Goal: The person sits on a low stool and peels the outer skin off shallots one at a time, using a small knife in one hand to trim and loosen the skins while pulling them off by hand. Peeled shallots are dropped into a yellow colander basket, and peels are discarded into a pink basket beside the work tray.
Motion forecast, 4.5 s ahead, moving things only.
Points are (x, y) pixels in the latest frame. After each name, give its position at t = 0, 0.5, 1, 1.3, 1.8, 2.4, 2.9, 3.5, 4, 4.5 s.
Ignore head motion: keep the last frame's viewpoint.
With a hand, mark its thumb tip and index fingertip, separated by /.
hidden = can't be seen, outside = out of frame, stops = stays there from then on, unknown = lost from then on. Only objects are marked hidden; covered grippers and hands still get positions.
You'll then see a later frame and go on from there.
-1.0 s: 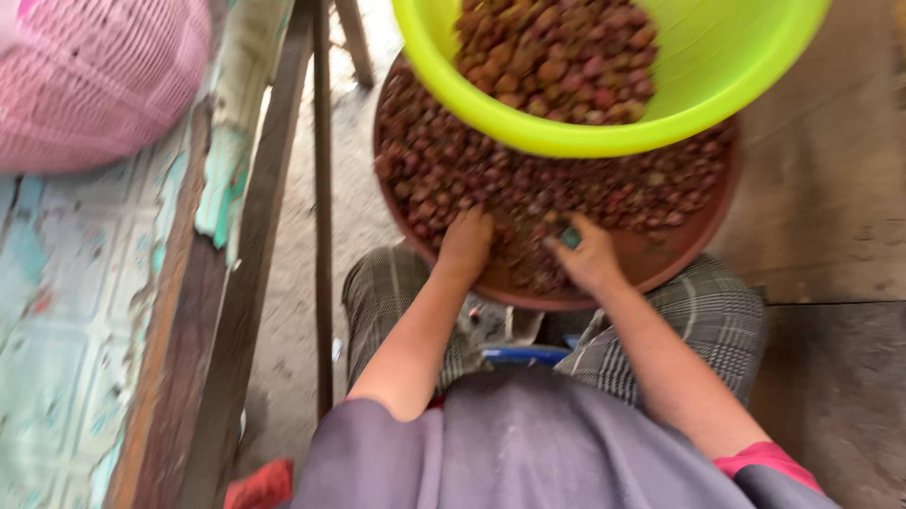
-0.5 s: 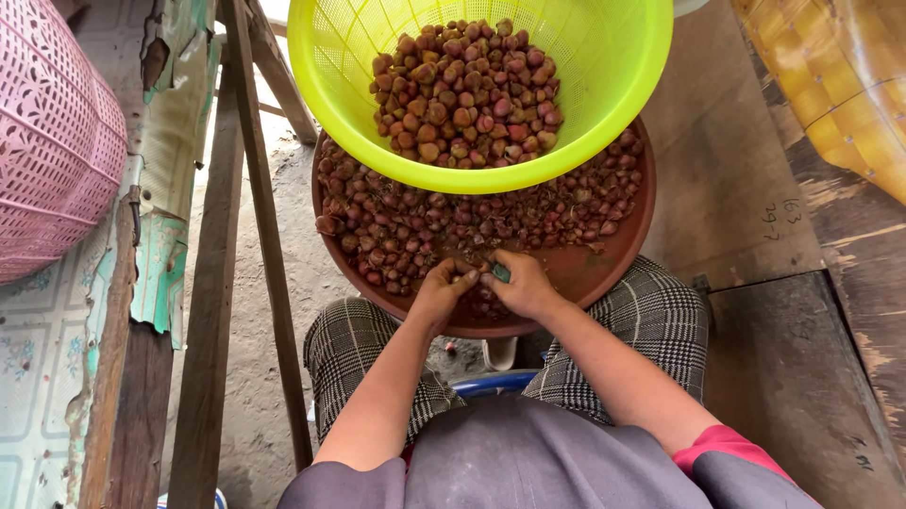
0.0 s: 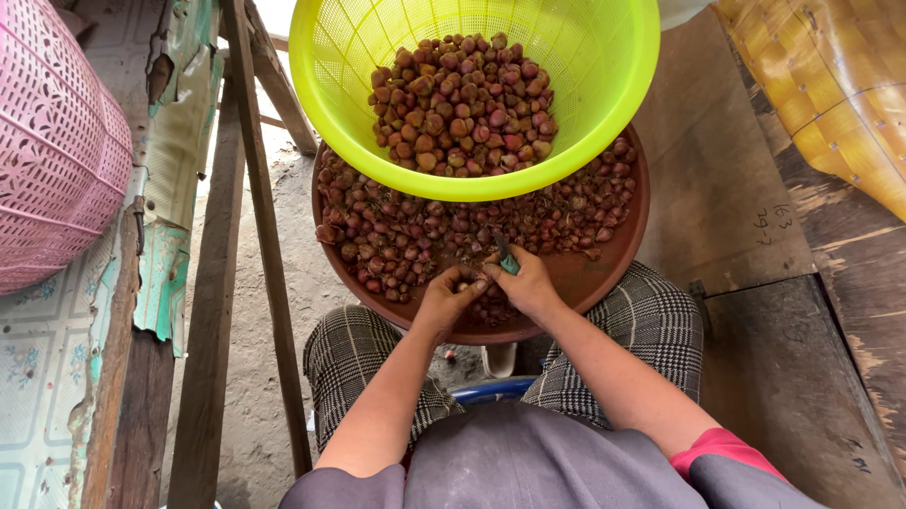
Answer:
small red shallot: (466, 286) (478, 273) (474, 277) (474, 272) stops
left hand: (481, 284)/(477, 279) (477, 275)/(478, 274) (490, 281)/(484, 274) (482, 275)/(480, 271) (475, 270)/(475, 268) (471, 267)/(467, 267) (477, 268)/(472, 269) (476, 272)/(475, 267) (469, 267)/(465, 267) (477, 271)/(473, 265)
right hand: (486, 266)/(490, 263) (491, 269)/(491, 259) (493, 269)/(491, 263) (489, 271)/(490, 264) (486, 268)/(487, 258) (486, 269)/(478, 252) (488, 265)/(486, 250) (505, 254)/(491, 261) (487, 270)/(482, 257) (484, 270)/(486, 258)

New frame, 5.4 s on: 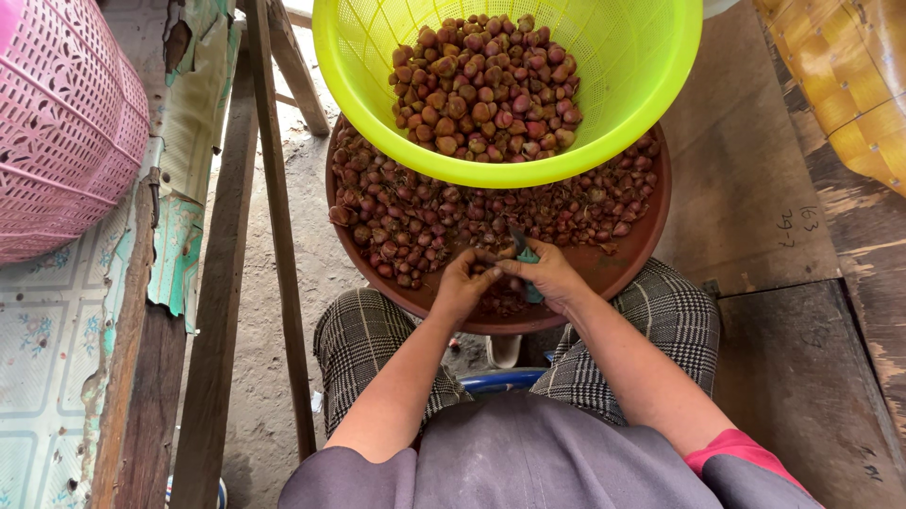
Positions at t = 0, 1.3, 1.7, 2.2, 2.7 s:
small knife with teal handle: (525, 254) (541, 249) (533, 246) (551, 251) (533, 251)
left hand: (500, 269)/(495, 258) (528, 223)/(523, 213) (427, 189)/(406, 175) (484, 254)/(476, 239) (491, 260)/(490, 248)
right hand: (503, 261)/(505, 255) (517, 247)/(514, 231) (513, 248)/(509, 236) (527, 261)/(527, 244) (516, 252)/(515, 232)

